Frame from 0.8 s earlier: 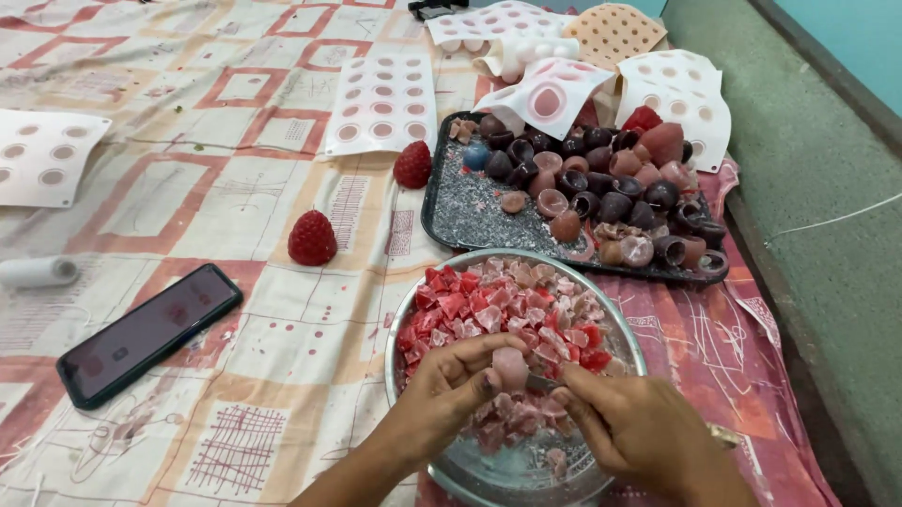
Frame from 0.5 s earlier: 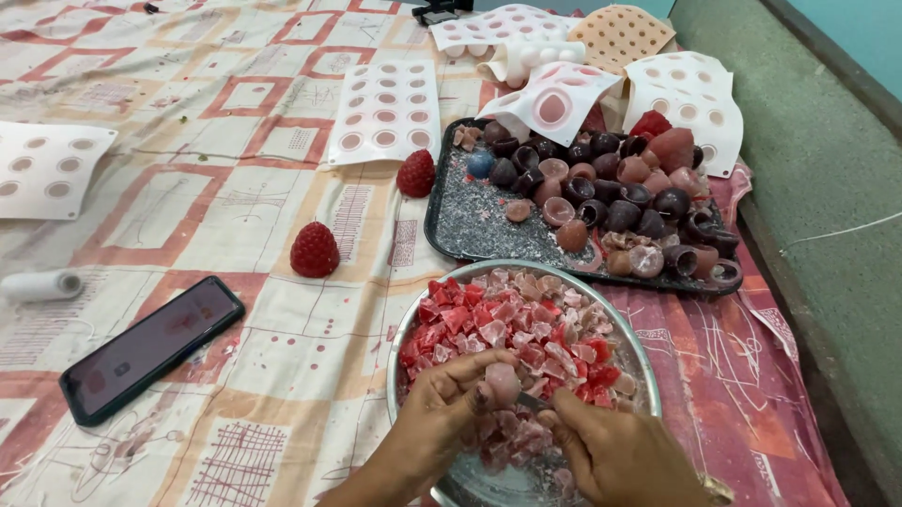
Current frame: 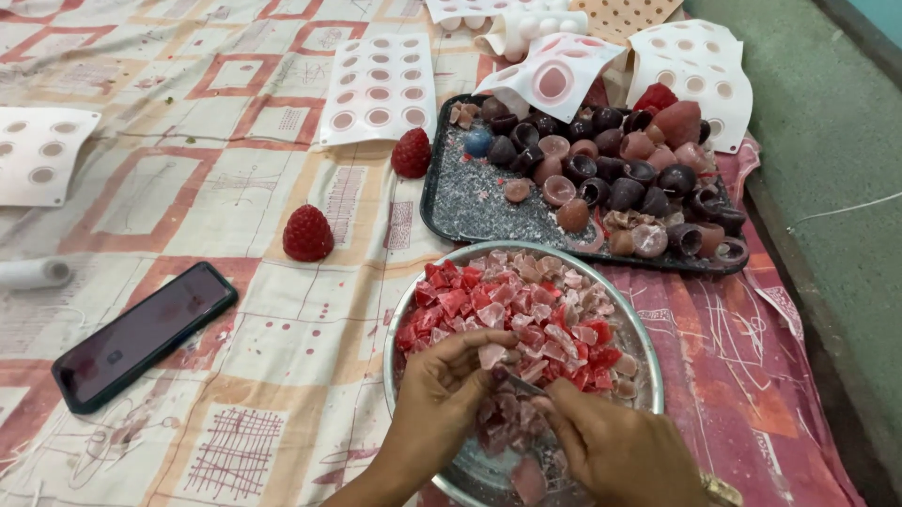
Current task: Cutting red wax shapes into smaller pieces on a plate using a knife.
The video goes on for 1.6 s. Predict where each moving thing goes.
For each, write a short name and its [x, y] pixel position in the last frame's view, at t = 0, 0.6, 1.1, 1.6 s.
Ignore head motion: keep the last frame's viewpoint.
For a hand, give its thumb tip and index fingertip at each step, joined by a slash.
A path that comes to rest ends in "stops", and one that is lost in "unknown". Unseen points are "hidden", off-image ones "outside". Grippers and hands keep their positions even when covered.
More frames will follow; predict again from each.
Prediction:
small knife with pale handle: [527, 387] [565, 354] [558, 386] [570, 444]
pale pink wax shell: [493, 358] [504, 363] [499, 390] hidden
left hand: [499, 364]/[512, 342] [502, 389]/[510, 337] [497, 417]/[492, 360] [475, 481]/[463, 425]
right hand: [543, 410]/[552, 404] [588, 389]/[588, 361] [612, 429]/[596, 384] [621, 479]/[609, 454]

